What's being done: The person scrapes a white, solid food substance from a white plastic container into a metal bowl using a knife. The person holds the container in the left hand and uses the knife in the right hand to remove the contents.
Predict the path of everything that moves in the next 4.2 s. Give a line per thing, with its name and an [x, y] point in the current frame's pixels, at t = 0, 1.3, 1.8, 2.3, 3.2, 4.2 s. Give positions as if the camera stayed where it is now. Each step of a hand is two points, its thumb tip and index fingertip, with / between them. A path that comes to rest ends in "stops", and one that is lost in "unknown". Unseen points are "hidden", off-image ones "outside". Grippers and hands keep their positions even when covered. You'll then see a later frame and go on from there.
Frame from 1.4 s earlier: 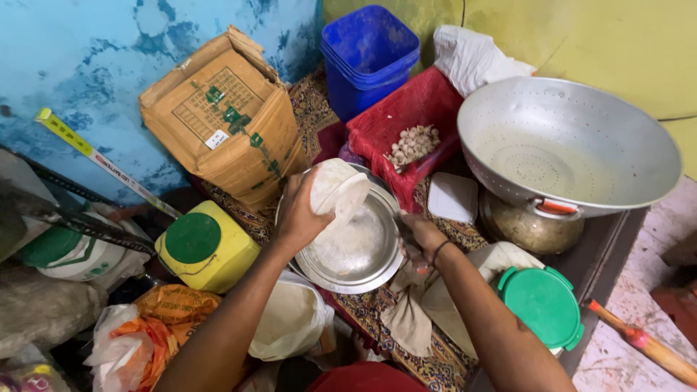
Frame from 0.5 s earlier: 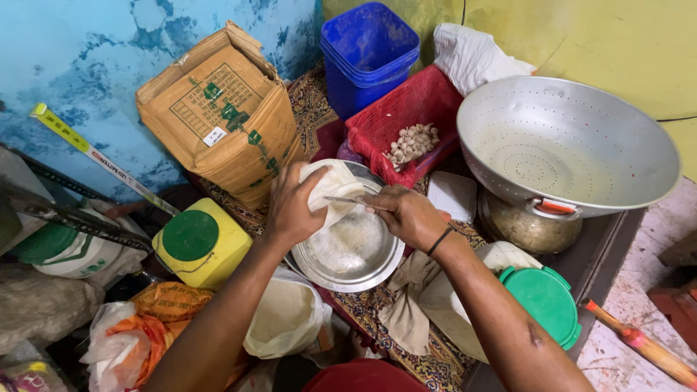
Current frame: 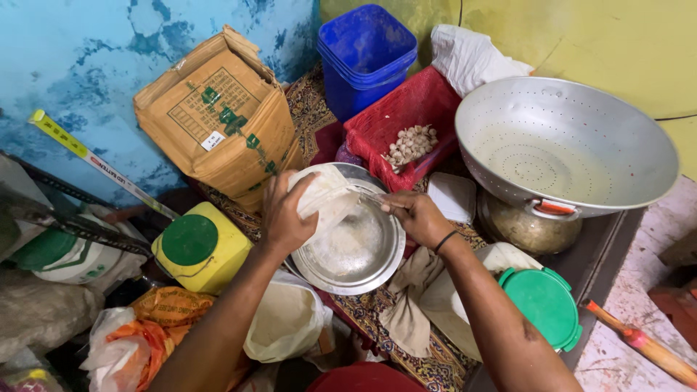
knife: [381, 200] [369, 216] [358, 222] [369, 216] [374, 196] [397, 199]
left hand: [316, 212]/[315, 172] [321, 210]/[321, 169] [319, 215]/[319, 167] [313, 209]/[309, 165] [300, 206]/[298, 162] [289, 210]/[284, 164]
right hand: [383, 208]/[377, 196] [373, 226]/[358, 210] [363, 233]/[345, 215] [373, 226]/[364, 207] [378, 206]/[371, 191] [388, 199]/[381, 186]

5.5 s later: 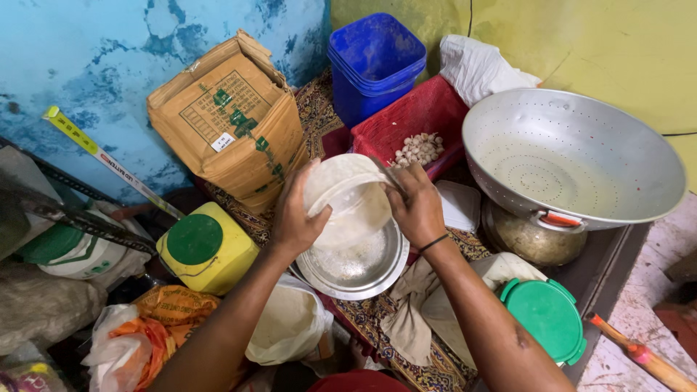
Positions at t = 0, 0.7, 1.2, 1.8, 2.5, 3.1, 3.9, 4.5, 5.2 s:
round white plastic container: [347, 200] [346, 173] [354, 170] [351, 177] [356, 175] [355, 174] [352, 185] [357, 176] [350, 177]
knife: [396, 185] [401, 217] [386, 224] [394, 217] [382, 227] [384, 230] [414, 201] [404, 201] [458, 206]
left hand: [327, 206]/[313, 158] [335, 202]/[335, 151] [350, 196]/[351, 149] [352, 208]/[350, 155] [359, 204]/[356, 154] [360, 201]/[352, 156] [351, 201]/[336, 153] [351, 204]/[343, 148] [332, 179]/[306, 134]
right hand: [388, 189]/[392, 173] [393, 192]/[391, 214] [377, 211]/[379, 235] [387, 208]/[388, 227] [375, 216]/[376, 241] [377, 218]/[379, 240] [403, 202]/[400, 207] [392, 222]/[389, 203] [455, 193]/[446, 194]

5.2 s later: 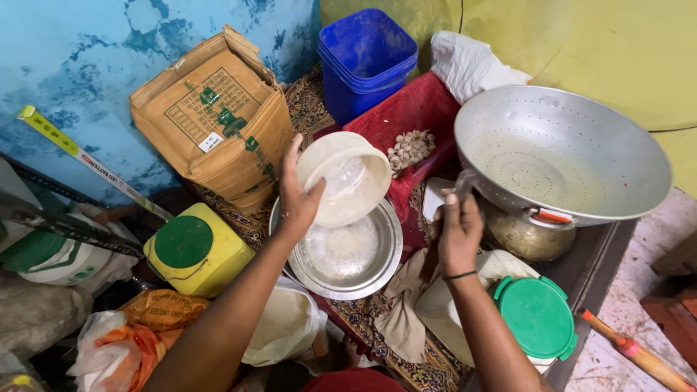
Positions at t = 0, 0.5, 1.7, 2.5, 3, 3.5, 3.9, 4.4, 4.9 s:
round white plastic container: [343, 179] [362, 200] [341, 198] [344, 197] [337, 200] [339, 198] [338, 197] [329, 187] [338, 168]
knife: [452, 207] [418, 216] [400, 278] [376, 201] [359, 208] [343, 212] [344, 214] [370, 217] [365, 226]
left hand: [324, 181]/[297, 135] [329, 180]/[302, 153] [340, 199]/[338, 183] [344, 182]/[339, 170] [356, 184]/[333, 173] [335, 185]/[322, 179] [337, 184]/[326, 174] [302, 167]/[319, 160] [299, 152]/[314, 145]
right hand: [450, 193]/[440, 194] [396, 208]/[407, 202] [409, 263]/[400, 265] [379, 215]/[384, 188] [363, 224]/[364, 198] [349, 230]/[350, 205] [346, 231]/[345, 204] [378, 232]/[375, 207] [383, 249]/[369, 219]

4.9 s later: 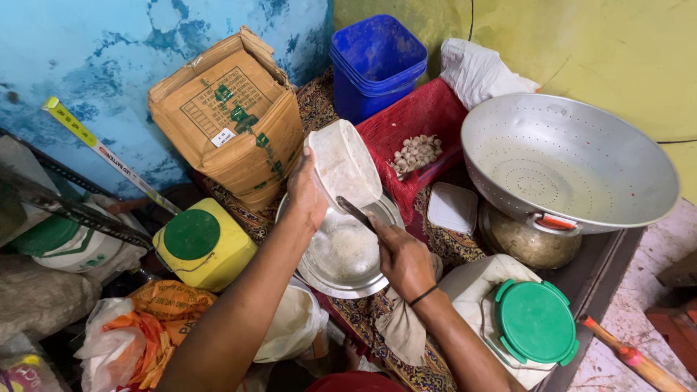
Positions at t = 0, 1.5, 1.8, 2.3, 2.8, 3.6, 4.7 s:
knife: [368, 222] [350, 213] [349, 206] [349, 220] [353, 200] [341, 215] [345, 214]
left hand: [306, 148]/[321, 142] [310, 142]/[326, 136] [310, 147]/[331, 140] [308, 147]/[328, 139] [320, 161]/[336, 152] [306, 154]/[329, 145] [308, 156]/[332, 145]
right hand: [385, 245]/[373, 215] [368, 241]/[354, 210] [364, 234]/[351, 202] [363, 247]/[352, 215] [357, 218]/[354, 189] [354, 243]/[345, 212] [357, 244]/[349, 210]

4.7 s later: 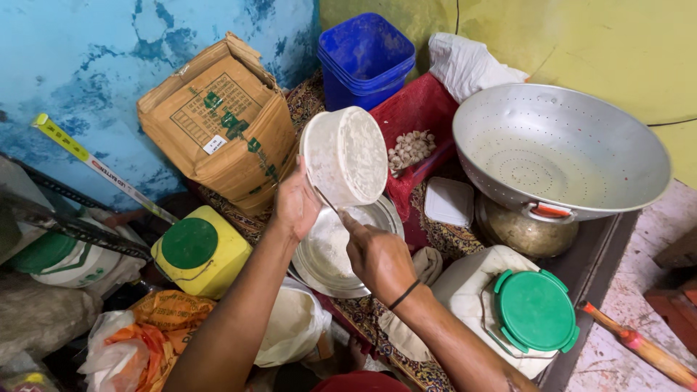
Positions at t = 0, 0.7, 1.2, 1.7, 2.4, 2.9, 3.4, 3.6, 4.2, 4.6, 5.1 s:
round white plastic container: [345, 157] [347, 163] [349, 175] [349, 177] [344, 166] [323, 149] [315, 141] [316, 139] [327, 145] [323, 148] [346, 158]
knife: [340, 215] [346, 213] [344, 215] [344, 211] [340, 214] [337, 226] [348, 219] [352, 216] [335, 205] [351, 198] [346, 194]
left hand: [300, 160]/[324, 147] [298, 160]/[321, 147] [302, 161]/[328, 155] [305, 164]/[332, 158] [298, 156]/[326, 148] [273, 149]/[298, 134] [262, 140]/[289, 127] [260, 137]/[290, 122] [272, 141]/[300, 131] [283, 139]/[307, 130] [314, 161]/[327, 147]
right hand: [353, 244]/[343, 211] [351, 235]/[344, 205] [349, 234]/[341, 205] [347, 227]/[343, 199] [344, 235]/[344, 204] [345, 248]/[335, 218] [363, 238]/[346, 212] [370, 234]/[353, 210] [353, 227]/[337, 202] [360, 220]/[355, 191] [352, 225]/[349, 184]

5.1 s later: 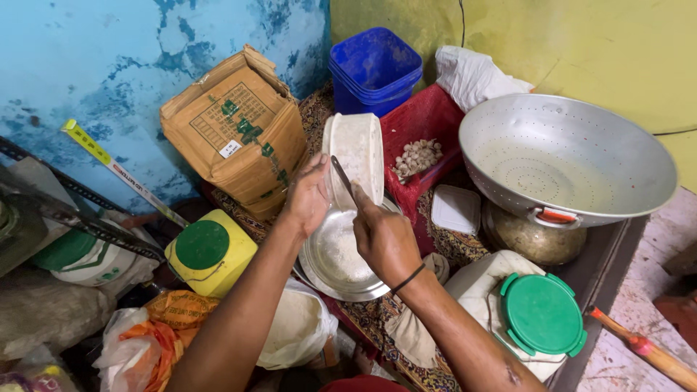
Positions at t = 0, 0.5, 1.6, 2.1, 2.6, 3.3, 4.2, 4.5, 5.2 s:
round white plastic container: [353, 160] [351, 157] [370, 175] [354, 180] [365, 172] [367, 167] [365, 171] [358, 165] [355, 173]
knife: [353, 193] [358, 203] [386, 178] [362, 206] [367, 194] [366, 192] [386, 177] [366, 200] [367, 203]
left hand: [323, 163]/[335, 150] [331, 168]/[342, 155] [356, 192]/[364, 173] [350, 200]/[345, 168] [352, 208]/[358, 166] [350, 202]/[354, 164] [341, 201]/[351, 169] [333, 196]/[346, 170] [331, 200]/[352, 174]
right hand: [359, 222]/[356, 183] [363, 223]/[364, 191] [384, 192]/[387, 159] [367, 228]/[369, 197] [375, 214]/[369, 183] [371, 215]/[368, 183] [384, 186]/[385, 154] [370, 207]/[362, 183] [367, 213]/[364, 183]

